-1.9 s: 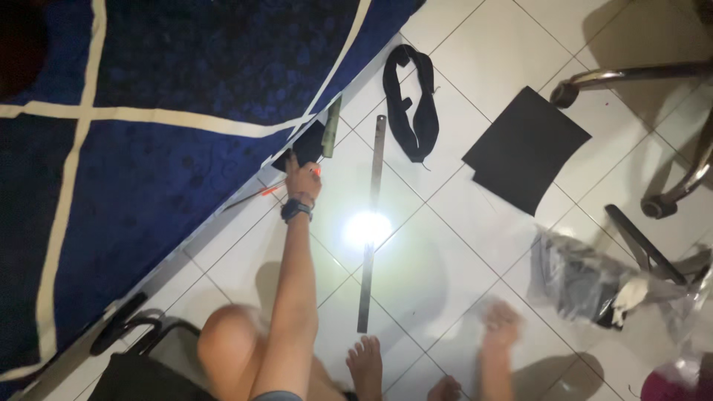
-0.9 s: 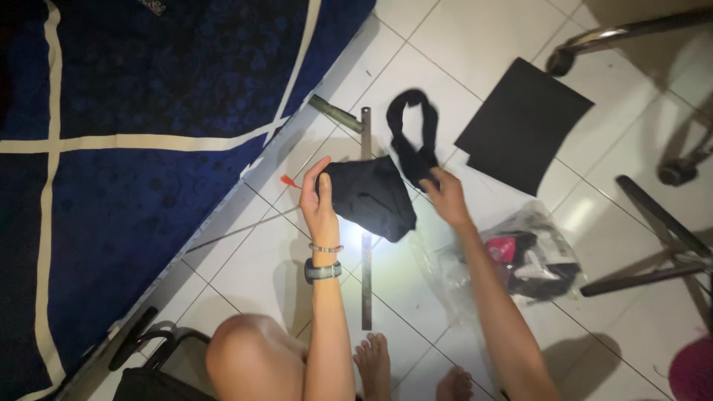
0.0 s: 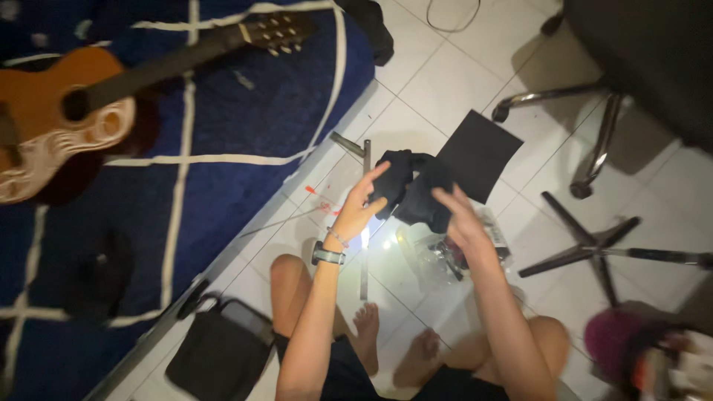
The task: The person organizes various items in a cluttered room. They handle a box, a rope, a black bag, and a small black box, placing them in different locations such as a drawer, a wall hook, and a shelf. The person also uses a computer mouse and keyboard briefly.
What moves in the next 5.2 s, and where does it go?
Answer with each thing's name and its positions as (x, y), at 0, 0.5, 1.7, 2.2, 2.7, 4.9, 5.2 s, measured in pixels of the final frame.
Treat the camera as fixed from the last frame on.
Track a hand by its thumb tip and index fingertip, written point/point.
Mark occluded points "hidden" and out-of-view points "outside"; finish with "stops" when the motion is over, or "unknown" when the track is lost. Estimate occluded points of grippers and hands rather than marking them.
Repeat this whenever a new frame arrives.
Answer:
black fabric cap: (391, 182) (149, 346) hidden outside hidden hidden hidden
black fabric headband with white logo: (429, 195) (270, 334) hidden hidden hidden hidden hidden
left hand: (383, 204)/(386, 165) (190, 395)/(133, 314) unknown
right hand: (435, 191)/(427, 177) (275, 292)/(276, 268) unknown

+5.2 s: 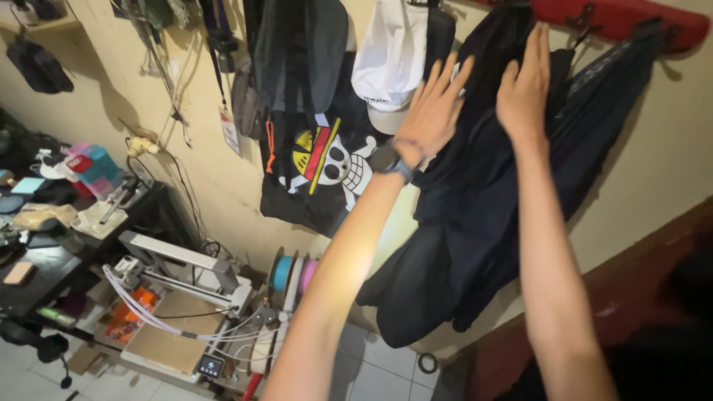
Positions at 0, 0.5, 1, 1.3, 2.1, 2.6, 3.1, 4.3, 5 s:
left hand: (458, 102)/(468, 57) (227, 357)/(238, 325) outside outside outside outside outside outside outside
right hand: (516, 63)/(537, 25) (230, 344)/(226, 331) outside outside outside outside outside outside outside

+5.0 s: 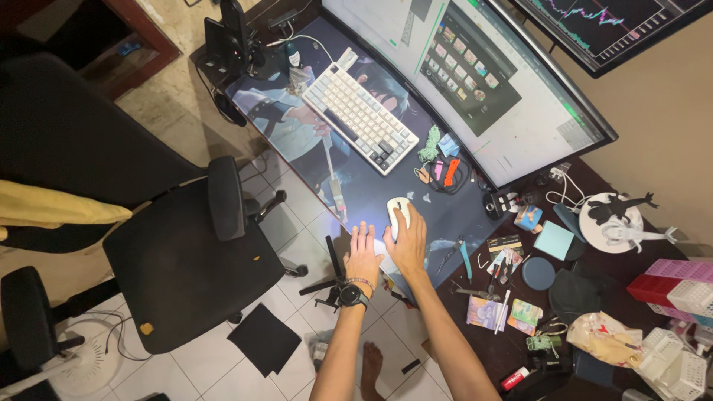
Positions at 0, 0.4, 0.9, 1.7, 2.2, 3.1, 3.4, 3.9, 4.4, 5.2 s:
left hand: (383, 258)/(372, 227) (383, 257)/(372, 227) (383, 258)/(372, 227) (367, 262)/(365, 244) outside/(296, 399) outside outside outside outside outside/(408, 393)
right hand: (389, 229)/(397, 209) (391, 231)/(396, 212) (391, 232)/(396, 213) (380, 251)/(392, 229) outside/(332, 391) outside outside outside (436, 385)/(435, 385) (436, 359)/(436, 360)

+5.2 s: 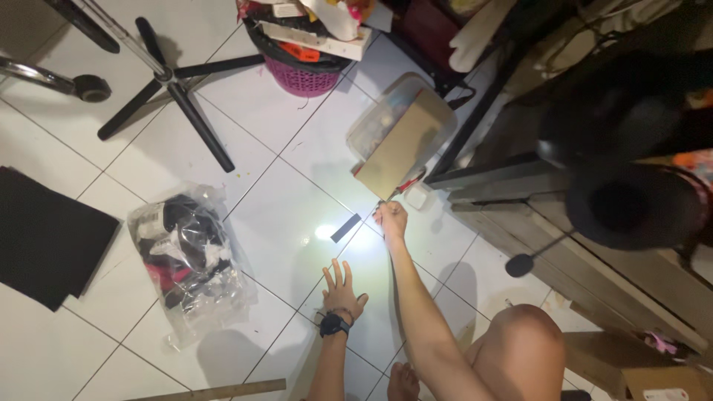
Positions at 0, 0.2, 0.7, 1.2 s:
red and black screwdriver: (405, 186) (400, 196) (359, 242) outside
left hand: (366, 299)/(345, 262) (365, 296)/(344, 262) (354, 250)/(345, 233) outside
right hand: (382, 203)/(383, 205) (379, 217)/(377, 216) (351, 287)/(349, 284) outside

